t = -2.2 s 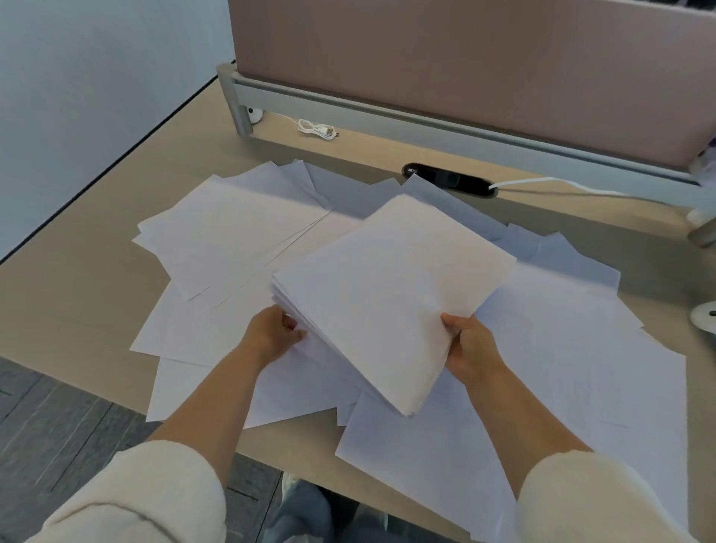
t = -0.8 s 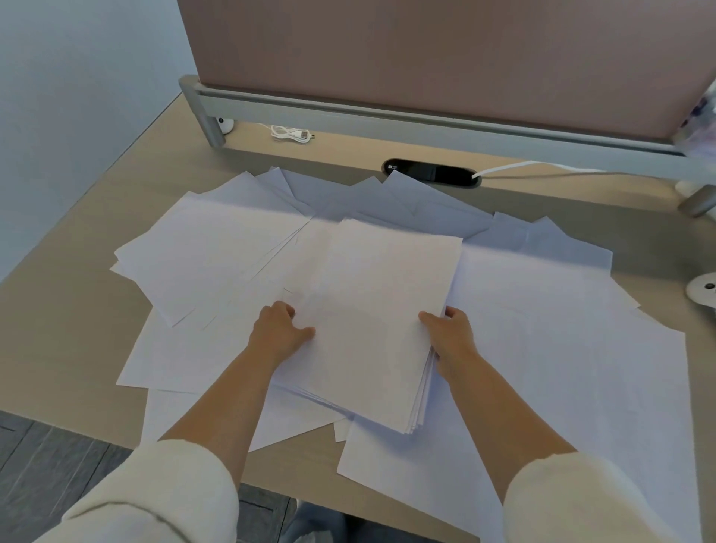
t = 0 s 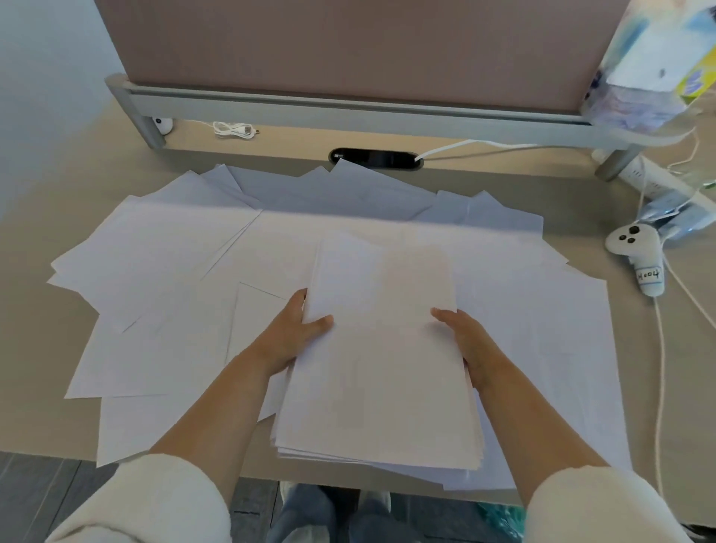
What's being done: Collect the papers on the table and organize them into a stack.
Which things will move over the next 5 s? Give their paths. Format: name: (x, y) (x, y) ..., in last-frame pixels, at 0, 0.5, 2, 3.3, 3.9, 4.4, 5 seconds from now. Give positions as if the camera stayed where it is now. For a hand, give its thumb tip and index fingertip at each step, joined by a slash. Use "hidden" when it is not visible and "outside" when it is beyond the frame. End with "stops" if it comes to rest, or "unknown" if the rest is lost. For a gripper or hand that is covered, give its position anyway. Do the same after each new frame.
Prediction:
stack of white paper: (380, 347) (404, 372) (498, 297) (459, 314) (471, 306) (462, 307) (460, 273)
left hand: (333, 314)/(324, 296) (353, 336)/(340, 333) (380, 338)/(351, 296) (373, 316)/(383, 316) (396, 289)/(398, 305) (426, 289)/(414, 289) (418, 273)/(407, 252)
right hand: (425, 312)/(424, 315) (472, 344)/(469, 344) (510, 321)/(512, 323) (503, 321)/(499, 310) (513, 306)/(508, 295) (511, 298)/(511, 298) (514, 271)/(516, 270)

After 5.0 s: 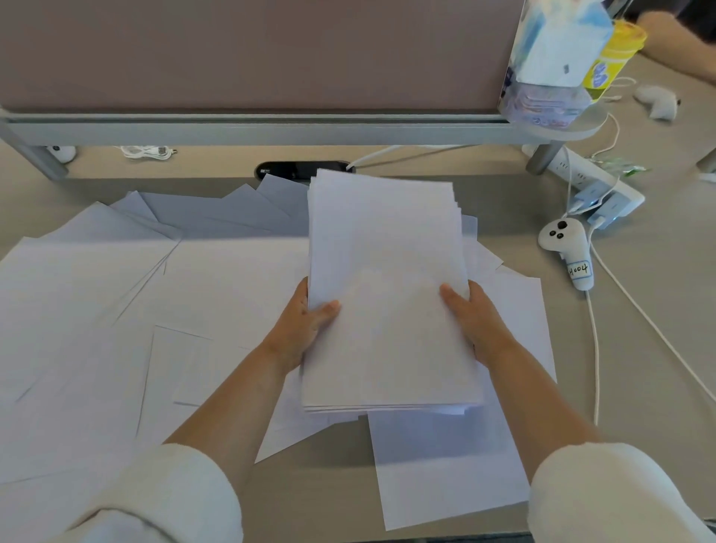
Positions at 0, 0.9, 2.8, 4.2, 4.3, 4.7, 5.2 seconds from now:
stack of white paper: (388, 291) (442, 396) (374, 353) (367, 367) (370, 369) (371, 380) (366, 362)
white paper sheet: hidden hidden hidden (389, 249) (397, 273) (439, 300) (366, 343)
left hand: (343, 298)/(332, 275) (381, 385)/(369, 396) (294, 297)/(340, 330) (376, 318)/(379, 314) (362, 339)/(373, 341) (359, 351)/(376, 357) (323, 429)/(328, 415)
right hand: (442, 283)/(447, 281) (489, 355)/(497, 372) (422, 315)/(374, 259) (424, 351)/(421, 337) (426, 350)/(432, 325) (433, 344)/(424, 347) (430, 337)/(430, 350)

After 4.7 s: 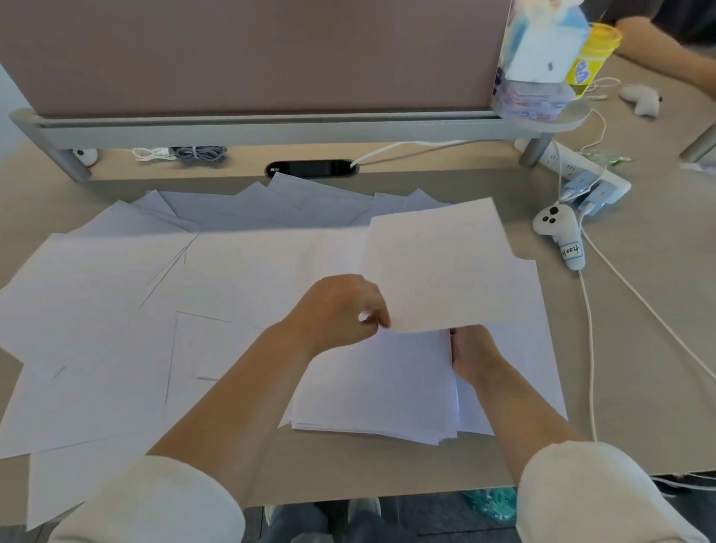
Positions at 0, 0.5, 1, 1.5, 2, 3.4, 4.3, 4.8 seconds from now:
stack of white paper: (380, 356) (375, 339) (378, 336) (377, 327) (356, 306) (207, 256) (233, 290) (253, 292)
white paper sheet: (442, 269) (375, 319) hidden hidden hidden hidden hidden hidden
white paper sheet: hidden hidden hidden hidden hidden hidden (313, 266) (318, 145)
left hand: (371, 318)/(386, 322) (338, 395)/(342, 384) (322, 321)/(316, 319) (322, 308)/(310, 304) (286, 276)/(299, 292) (165, 288)/(172, 283) (186, 301)/(189, 291) (207, 289)/(210, 279)
right hand: (437, 320)/(429, 325) (434, 314)/(434, 325) (420, 308)/(420, 308) (416, 303)/(416, 291) (399, 291)/(396, 276) (294, 321)/(344, 279) (320, 292)/(337, 294) (346, 210)/(334, 196)

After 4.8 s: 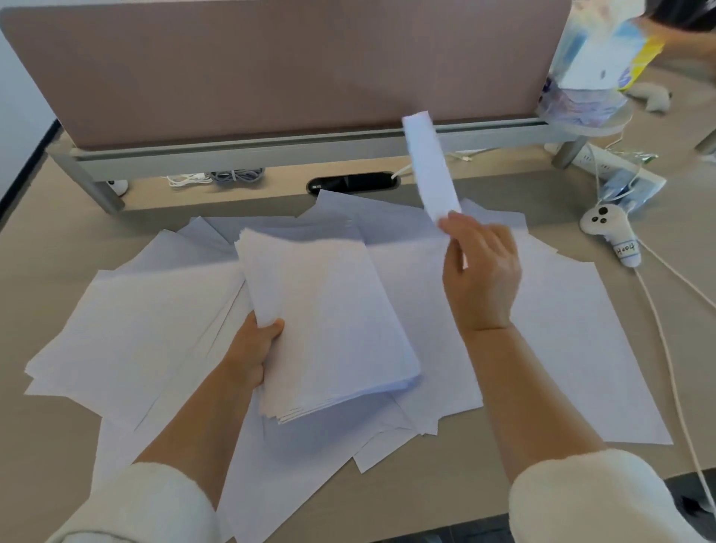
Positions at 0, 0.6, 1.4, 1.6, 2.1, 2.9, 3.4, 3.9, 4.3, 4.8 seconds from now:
stack of white paper: (327, 316) (332, 340) (335, 328) (336, 327) (346, 295) (453, 323) (456, 322) (456, 326) (413, 319) (380, 324)
white paper sheet: (431, 170) (350, 302) (335, 320) hidden hidden hidden hidden hidden hidden hidden
left hand: (283, 318)/(280, 306) (254, 308)/(293, 316) (297, 345)/(299, 329) (296, 318)/(291, 317) (305, 306)/(291, 267) (361, 309)/(354, 302) (373, 318)/(359, 301) (387, 315)/(382, 302) (351, 291)/(343, 304) (337, 308)/(314, 317)
right hand: (463, 233)/(447, 220) (350, 366)/(342, 373) (385, 388)/(404, 310) (372, 351)/(407, 302) (396, 305)/(423, 288) (504, 338)/(498, 355) (502, 342)/(516, 357) (492, 349)/(494, 350) (461, 322)/(463, 305) (428, 317)/(430, 315)

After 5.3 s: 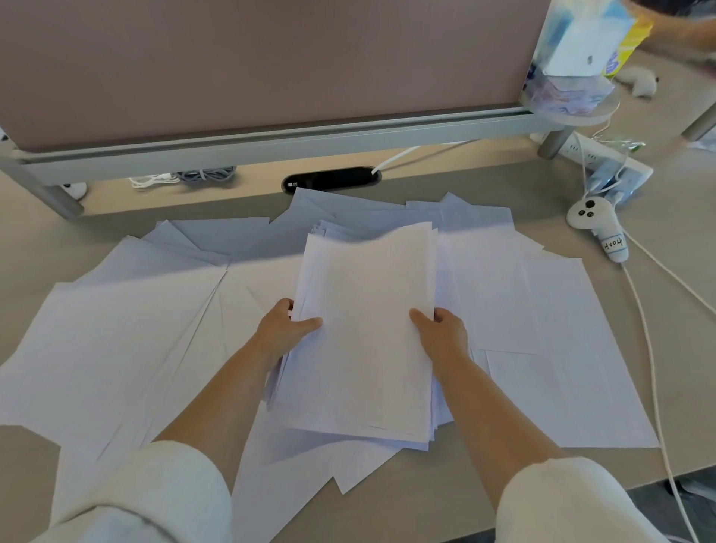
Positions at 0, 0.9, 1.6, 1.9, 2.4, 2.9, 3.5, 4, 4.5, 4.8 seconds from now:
stack of white paper: (361, 334) (352, 346) (235, 352) (149, 327) (101, 315) (85, 321) (84, 317) (73, 319) (83, 322) (77, 318)
left hand: (320, 316)/(302, 311) (313, 320)/(295, 314) (148, 362)/(157, 371) (38, 392)/(28, 389) outside (117, 404)/(99, 370) (112, 384)/(112, 361) (76, 372)/(106, 336) (138, 363)/(132, 344) (90, 362)/(116, 343)
right hand: (415, 315)/(419, 329) (391, 304)/(386, 312) (274, 323)/(269, 318) (188, 315)/(193, 301) (129, 320)/(138, 309) (143, 325)/(136, 330) (173, 329)/(163, 330) (179, 325)/(192, 319) (160, 320)/(146, 315) (185, 323)/(202, 313)

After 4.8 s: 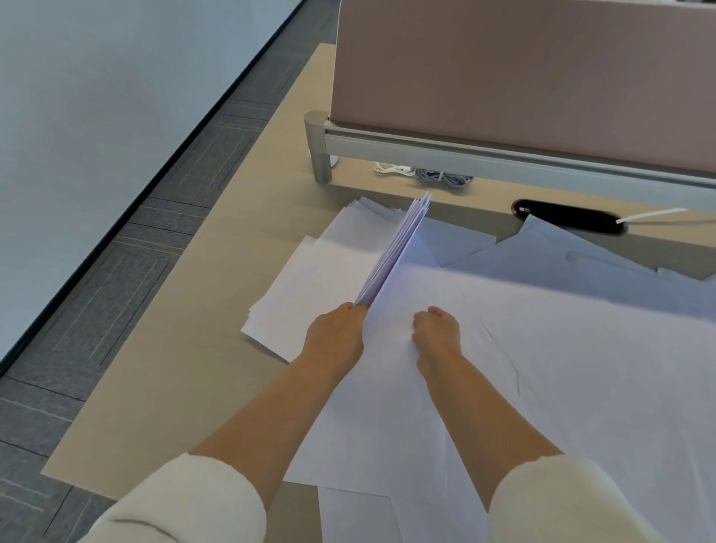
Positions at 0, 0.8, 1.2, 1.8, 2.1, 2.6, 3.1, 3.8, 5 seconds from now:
stack of white paper: (345, 280) (375, 305) (392, 346) (389, 373) (390, 378) (392, 394) (387, 384) (387, 376) (382, 371)
white paper sheet: hidden (309, 274) (305, 299) (313, 264) (395, 225) (398, 358) (386, 377) hidden hidden
left hand: (347, 322)/(361, 311) (285, 302)/(262, 297) (297, 317)/(274, 314) (299, 250)/(281, 262) (397, 287)/(377, 283) (376, 418)/(382, 413) (340, 374)/(303, 351) (339, 349)/(321, 346) (334, 346)/(315, 345)
right hand: (416, 315)/(422, 309) (416, 313)/(422, 302) (434, 340)/(431, 323) (439, 366)/(439, 356) (442, 358)/(455, 339) (486, 335)/(450, 356) (444, 356)/(475, 343) (443, 340)/(446, 336) (440, 338)/(443, 327)

